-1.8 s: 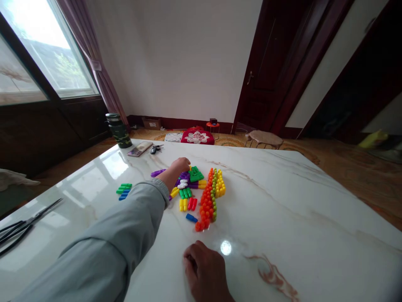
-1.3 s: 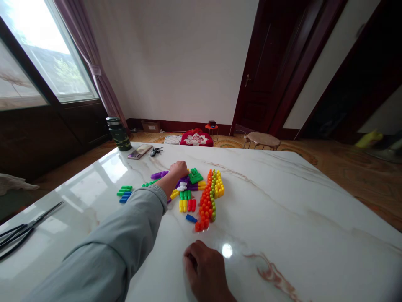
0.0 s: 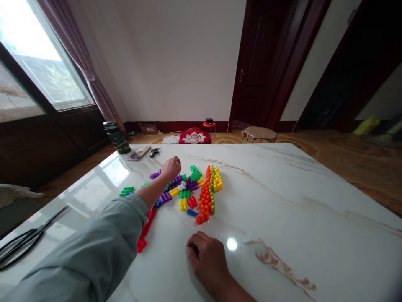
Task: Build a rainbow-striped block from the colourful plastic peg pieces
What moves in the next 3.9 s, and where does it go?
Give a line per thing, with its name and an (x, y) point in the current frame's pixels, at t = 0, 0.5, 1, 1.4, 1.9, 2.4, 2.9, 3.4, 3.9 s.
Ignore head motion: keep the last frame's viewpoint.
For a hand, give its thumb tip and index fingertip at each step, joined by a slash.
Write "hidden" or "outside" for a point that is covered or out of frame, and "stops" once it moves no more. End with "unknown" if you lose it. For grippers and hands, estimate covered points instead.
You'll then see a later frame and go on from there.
purple peg piece: (193, 186) (188, 184) (182, 182) (185, 235) (187, 225) (185, 218) stops
yellow three-peg piece: (201, 181) (201, 181) (201, 181) (201, 181) (201, 181) (202, 182) (196, 235) (215, 236) (213, 231)
left hand: (177, 166)/(180, 165) (198, 188)/(195, 187) (185, 186)/(184, 184) (180, 239)/(188, 233) (171, 217)/(175, 210) (198, 189)/(202, 181) (196, 246)/(203, 227) (166, 244)/(177, 233) (169, 242)/(180, 234)
right hand: (193, 248)/(189, 251) (193, 248)/(189, 251) (193, 247)/(189, 247) (190, 244)/(191, 223) (193, 242)/(193, 224) (194, 256)/(186, 258) (198, 234)/(195, 228) (207, 245)/(208, 234) (208, 244)/(210, 233)

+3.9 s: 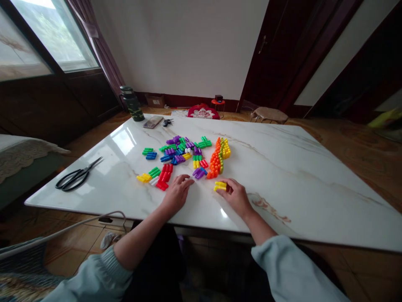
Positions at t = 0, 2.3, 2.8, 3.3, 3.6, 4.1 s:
yellow three-peg piece: (220, 186) (210, 185) (210, 185) (210, 185) (208, 185) (219, 196)
yellow two-peg piece: hidden (184, 188) (184, 188) (184, 188) (186, 189) (188, 178)

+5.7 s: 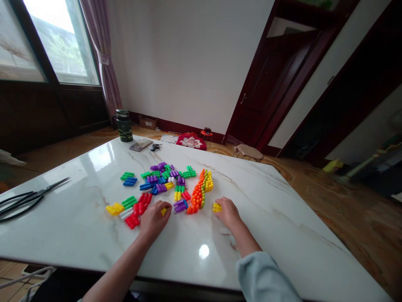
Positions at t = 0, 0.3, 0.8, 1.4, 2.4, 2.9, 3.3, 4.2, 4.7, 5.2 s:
yellow three-peg piece: (217, 207) (213, 198) (210, 190) (209, 189) hidden hidden hidden hidden hidden hidden
yellow two-peg piece: (164, 211) (164, 211) (164, 212) (161, 209) (200, 206) (212, 201) (210, 197) hidden hidden hidden
yellow peg piece: (178, 195) (178, 195) (178, 195) (178, 195) (178, 195) (178, 195) (178, 195) (178, 195) (171, 187) (171, 186)
left hand: (170, 208)/(171, 209) (170, 207)/(171, 209) (170, 208)/(171, 209) (169, 204)/(169, 206) (171, 205)/(173, 200) (172, 203)/(172, 200) (172, 203)/(172, 200) (173, 195)/(173, 193) (171, 190)/(170, 185) (170, 188)/(168, 184)
right hand: (218, 213)/(214, 204) (212, 202)/(212, 195) (209, 194)/(213, 189) (210, 192)/(215, 192) (198, 209)/(200, 206) (216, 201)/(213, 200) (210, 200)/(212, 200) (214, 206)/(212, 204) stops

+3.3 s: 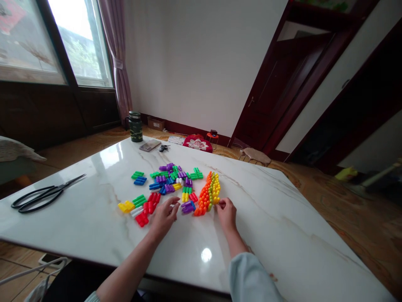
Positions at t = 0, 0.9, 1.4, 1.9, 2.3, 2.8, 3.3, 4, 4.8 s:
yellow peg piece: (185, 197) (185, 197) (179, 189) (179, 187) (180, 195) (182, 208) (193, 216) (194, 216) (217, 205)
yellow peg piece: (177, 186) (177, 186) hidden hidden hidden (179, 211) (190, 220) (185, 215) (184, 214)
left hand: (180, 204)/(180, 201) (181, 196)/(181, 194) (179, 192)/(178, 187) (178, 189)/(176, 186) (178, 189)/(178, 188) (181, 213)/(184, 205) (191, 223)/(197, 211) (191, 215)/(192, 214) (191, 214)/(192, 215)
right hand: (217, 204)/(219, 204) (222, 209)/(219, 208) (221, 209)/(218, 208) (220, 210)/(217, 208) (220, 210)/(217, 208) (216, 208)/(214, 206) (196, 219)/(196, 208) (194, 218)/(194, 214) (216, 205)/(220, 208)

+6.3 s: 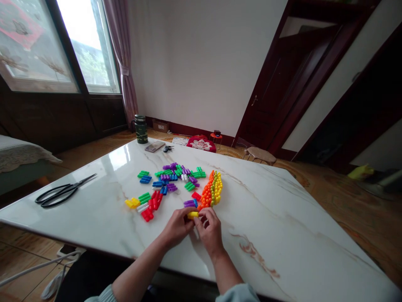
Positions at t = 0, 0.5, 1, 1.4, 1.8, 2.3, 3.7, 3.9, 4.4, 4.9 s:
yellow peg piece: (193, 215) (199, 217) (198, 220) (221, 208) (217, 206) (216, 205) hidden hidden hidden hidden
left hand: (193, 222)/(200, 214) (196, 217)/(196, 218) (197, 218)/(195, 220) (195, 214)/(197, 218) (192, 212)/(197, 205) (191, 211)/(195, 209) (191, 206)/(195, 201) (198, 213)/(199, 207) (196, 206)/(201, 201) (197, 207)/(201, 203)
right hand: (197, 217)/(198, 217) (202, 219)/(201, 216) (196, 222)/(194, 209) (216, 208)/(220, 207) (215, 208)/(219, 204) (215, 208)/(218, 205) (214, 210)/(219, 201) stops

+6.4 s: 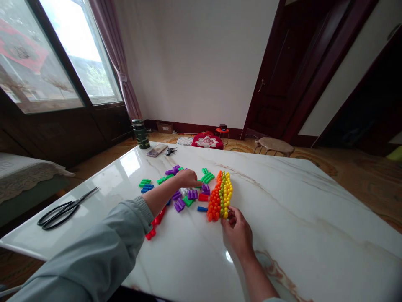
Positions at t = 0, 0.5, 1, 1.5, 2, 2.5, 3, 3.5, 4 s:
cluster of red peg pieces: (157, 222) (157, 222) (157, 222) (157, 222) (157, 222) (157, 222) (157, 222) (160, 215) hidden
joined green peg pieces: (207, 176) (210, 177) (205, 189) stops
green peg piece: (145, 183) (145, 183) (145, 183) (145, 183) (145, 183) (158, 182) (163, 184) stops
blue multi-peg piece: (147, 189) (147, 189) (147, 189) (147, 189) (147, 189) (159, 192) (166, 192) stops
joined yellow peg pieces: (133, 219) (133, 219) (133, 219) (133, 219) (133, 219) (133, 219) (143, 212) (152, 206) (154, 206)
left hand: (200, 183)/(195, 184) (212, 181)/(213, 175) (199, 171)/(199, 169) (184, 169)/(183, 170) (186, 169)/(187, 170) (155, 179)/(160, 182) (155, 197)/(155, 190) (162, 223)/(157, 206) (182, 217)/(186, 207)

